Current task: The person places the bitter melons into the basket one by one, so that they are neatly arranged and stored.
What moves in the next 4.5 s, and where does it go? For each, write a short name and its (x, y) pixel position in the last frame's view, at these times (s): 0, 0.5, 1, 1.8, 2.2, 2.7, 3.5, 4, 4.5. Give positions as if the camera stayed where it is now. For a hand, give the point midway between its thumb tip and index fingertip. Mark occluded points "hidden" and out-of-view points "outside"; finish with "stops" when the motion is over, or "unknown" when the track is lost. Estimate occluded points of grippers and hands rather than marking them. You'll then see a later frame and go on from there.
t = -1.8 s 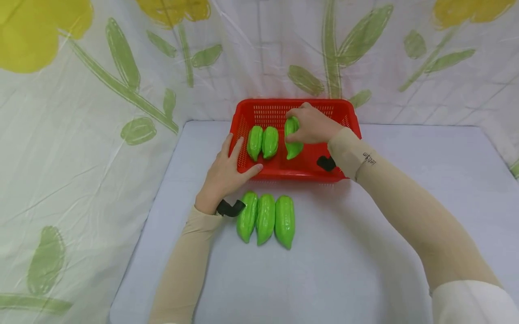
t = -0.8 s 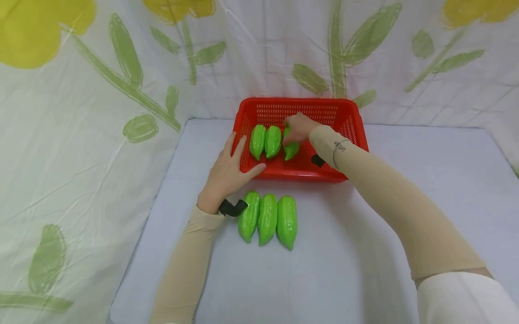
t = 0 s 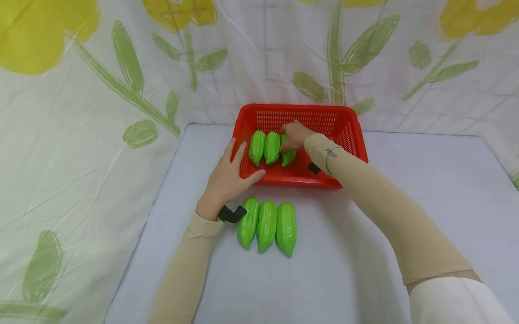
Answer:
right hand: (277, 141) (278, 138) (283, 133) (286, 139) (287, 144) (288, 157) (283, 191) (280, 204) (274, 219)

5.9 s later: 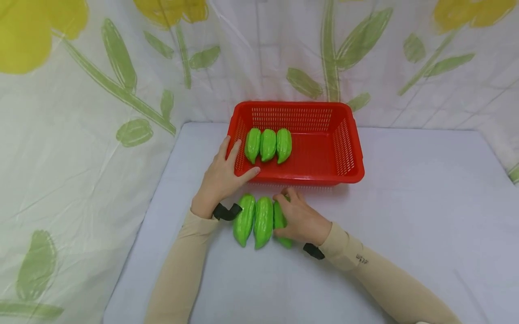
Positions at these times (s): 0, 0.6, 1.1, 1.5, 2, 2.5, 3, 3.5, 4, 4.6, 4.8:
green bitter melon: (282, 223) (282, 222) (282, 222) (288, 210) (302, 174) (304, 161) (303, 147) (299, 143) (300, 145) stops
right hand: (271, 218) (271, 216) (270, 215) (275, 203) (293, 164) (294, 151) (291, 137) (287, 134) (289, 139) stops

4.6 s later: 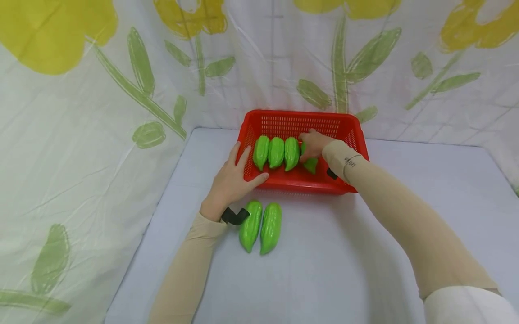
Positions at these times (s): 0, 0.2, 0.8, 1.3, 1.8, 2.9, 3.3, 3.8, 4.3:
right hand: (296, 149) (295, 149) (295, 147) (295, 148) (298, 142) (298, 164) (283, 191) (265, 221) (261, 223)

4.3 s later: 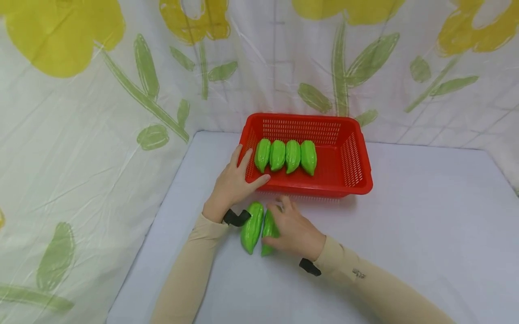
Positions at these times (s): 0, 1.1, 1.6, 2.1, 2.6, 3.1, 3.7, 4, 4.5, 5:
green bitter melon: (271, 230) (270, 228) (270, 227) (274, 227) (284, 226) (299, 212) (322, 168) (325, 159) (327, 152) (327, 154)
right hand: (262, 224) (260, 224) (260, 222) (262, 221) (271, 220) (285, 206) (310, 160) (314, 152) (316, 144) (316, 148)

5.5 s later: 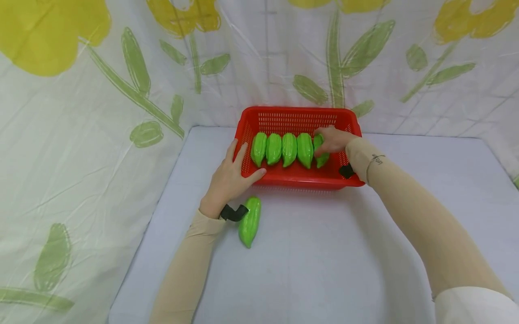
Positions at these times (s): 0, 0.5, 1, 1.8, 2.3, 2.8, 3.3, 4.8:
right hand: (311, 145) (310, 147) (309, 147) (309, 146) (308, 139) (298, 140) (297, 152) (253, 213)

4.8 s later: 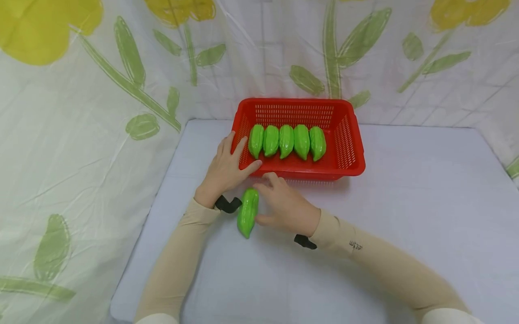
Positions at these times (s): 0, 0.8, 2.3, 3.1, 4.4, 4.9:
green bitter melon: (247, 212) (247, 212) (262, 203) (279, 189) (311, 186) (308, 188)
right hand: (250, 205) (234, 213) (254, 210) (270, 203) (290, 192) (291, 195)

